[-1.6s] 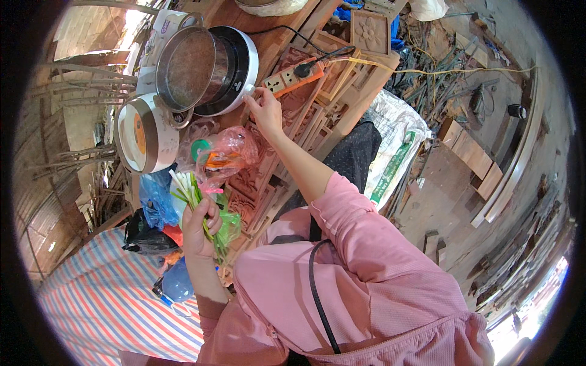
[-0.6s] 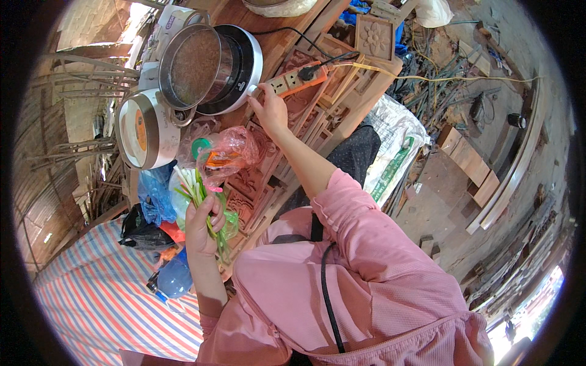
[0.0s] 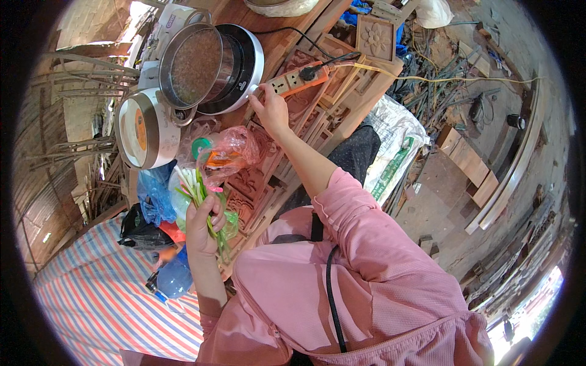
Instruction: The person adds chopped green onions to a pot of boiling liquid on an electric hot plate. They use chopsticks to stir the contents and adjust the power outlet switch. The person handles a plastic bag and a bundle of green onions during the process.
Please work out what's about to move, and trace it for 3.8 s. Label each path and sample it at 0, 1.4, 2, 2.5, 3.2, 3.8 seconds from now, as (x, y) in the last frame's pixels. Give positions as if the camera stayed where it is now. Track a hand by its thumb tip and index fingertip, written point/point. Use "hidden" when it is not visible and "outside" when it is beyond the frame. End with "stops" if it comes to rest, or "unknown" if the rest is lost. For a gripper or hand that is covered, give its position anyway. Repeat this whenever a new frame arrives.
bunch of green onions: (204, 207) (192, 166) (219, 170) (207, 168) (173, 158) (132, 131)
left hand: (209, 195)/(210, 197) (193, 152)/(202, 150) (219, 154)/(223, 152) (208, 151)/(210, 147) (172, 143)/(178, 140) (129, 117)/(136, 111)
right hand: (251, 97)/(261, 88) (203, 143)/(186, 138) (233, 127)/(222, 123) (219, 127)/(205, 125) (169, 68)/(160, 68) (132, 86)/(127, 83)

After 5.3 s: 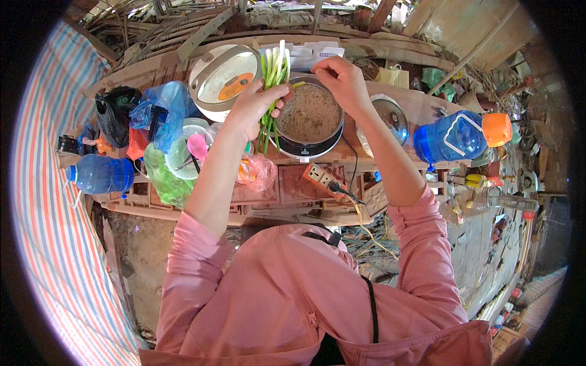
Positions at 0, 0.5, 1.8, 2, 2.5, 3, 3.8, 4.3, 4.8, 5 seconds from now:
bunch of green onions: (271, 91) (276, 85) (284, 89) (287, 90) (280, 92) (272, 96) (266, 96) (271, 91) (268, 95) (272, 91)
left hand: (286, 87)/(286, 88) (292, 78)/(292, 81) (302, 84)/(300, 87) (301, 87)/(300, 88) (302, 95)/(297, 92) (293, 97)/(290, 94) (287, 93)/(283, 92) (294, 91)/(284, 92) (287, 94)/(280, 96) (292, 90)/(286, 93)
right hand: (316, 73)/(314, 68) (308, 87)/(302, 79) (316, 86)/(314, 85) (317, 88)/(317, 83) (319, 74)/(320, 67) (317, 78)/(319, 72) (315, 76)/(310, 71) (310, 87)/(309, 82) (309, 85)/(303, 76) (305, 94)/(302, 86)

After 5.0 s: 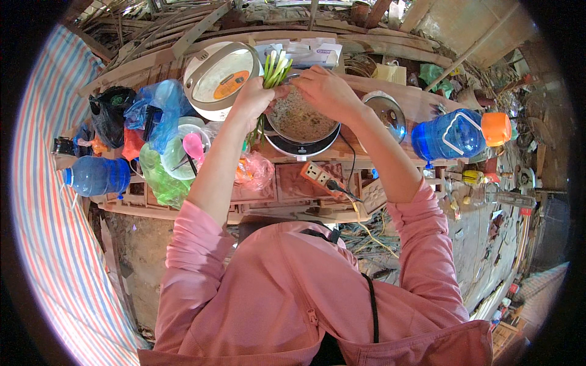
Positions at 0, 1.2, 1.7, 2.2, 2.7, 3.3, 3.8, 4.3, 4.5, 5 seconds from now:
bunch of green onions: (268, 90) (270, 87) (273, 88) (276, 88) (280, 84) (286, 87) (281, 87) stops
left hand: (289, 89)/(283, 91) (292, 83)/(289, 85) (293, 84)/(289, 84) (296, 85)/(294, 84) (299, 79)/(300, 78) (303, 88)/(301, 86) (305, 80)/(301, 84) stops
right hand: (302, 92)/(299, 84) (308, 84)/(308, 77) (315, 82)/(313, 76) (311, 86)/(307, 80) (305, 81)/(310, 82) (315, 79)/(315, 68) (314, 69)/(314, 67) (319, 72)/(316, 69) (314, 74)/(313, 69) (312, 80)/(312, 75)

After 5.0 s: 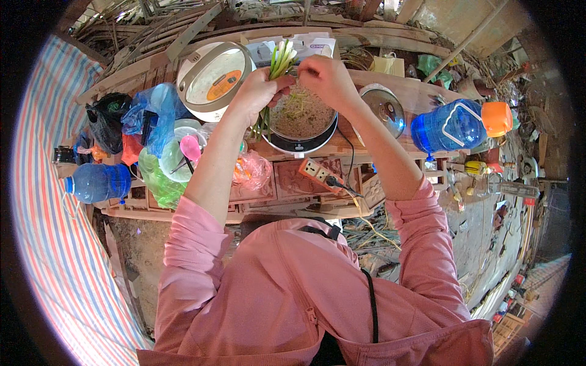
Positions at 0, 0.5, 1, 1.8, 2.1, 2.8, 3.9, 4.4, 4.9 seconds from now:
left hand: (293, 78)/(290, 83) (293, 78)/(290, 84) (293, 76)/(291, 82) (294, 77)/(295, 81) (302, 79)/(300, 80) (291, 69)/(291, 72) (286, 81)/(282, 85) (282, 87)/(279, 89) (285, 78)/(284, 82)
right hand: (303, 76)/(304, 71) (307, 80)/(307, 72) (301, 79)/(301, 72) (310, 75)/(310, 70) (306, 68)/(309, 60) (309, 74)/(308, 68) (302, 86)/(306, 85) (319, 71)/(319, 76) (299, 83)/(300, 78)

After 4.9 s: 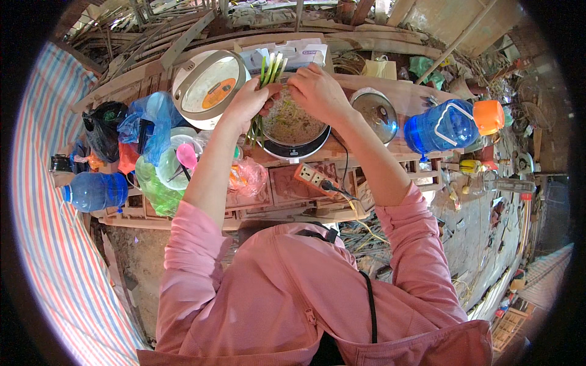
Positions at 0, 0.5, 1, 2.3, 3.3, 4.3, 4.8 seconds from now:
right hand: (292, 90)/(293, 85) (298, 79)/(302, 85) (297, 94)/(296, 88) (295, 89)/(294, 81) (296, 90)/(297, 85) (298, 82)/(300, 77) (297, 87)/(297, 82)

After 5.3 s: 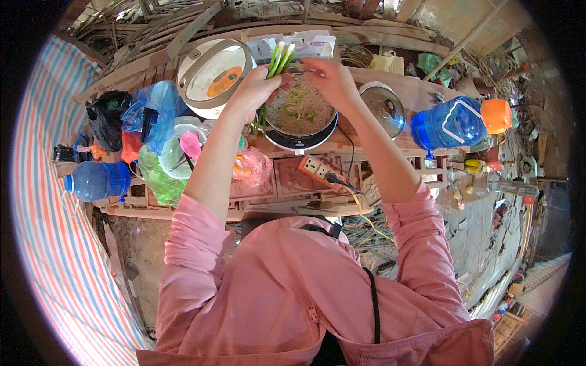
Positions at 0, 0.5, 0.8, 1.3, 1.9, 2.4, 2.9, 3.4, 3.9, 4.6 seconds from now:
left hand: (287, 76)/(288, 80) (286, 76)/(286, 78) (291, 77)/(290, 77) (290, 75)/(289, 78) (291, 76)/(288, 76) (290, 76)/(288, 81) (295, 76)/(293, 79) (298, 81)/(294, 77) (298, 75)/(294, 75) (298, 76)/(296, 76)
right hand: (307, 73)/(303, 65) (308, 80)/(308, 73) (304, 77)/(304, 71) (303, 80)/(304, 74) (302, 81)/(301, 68) (298, 81)/(300, 75) (305, 79)/(307, 76) (310, 66)/(305, 51) (315, 72)/(319, 69) (310, 67)/(309, 64)

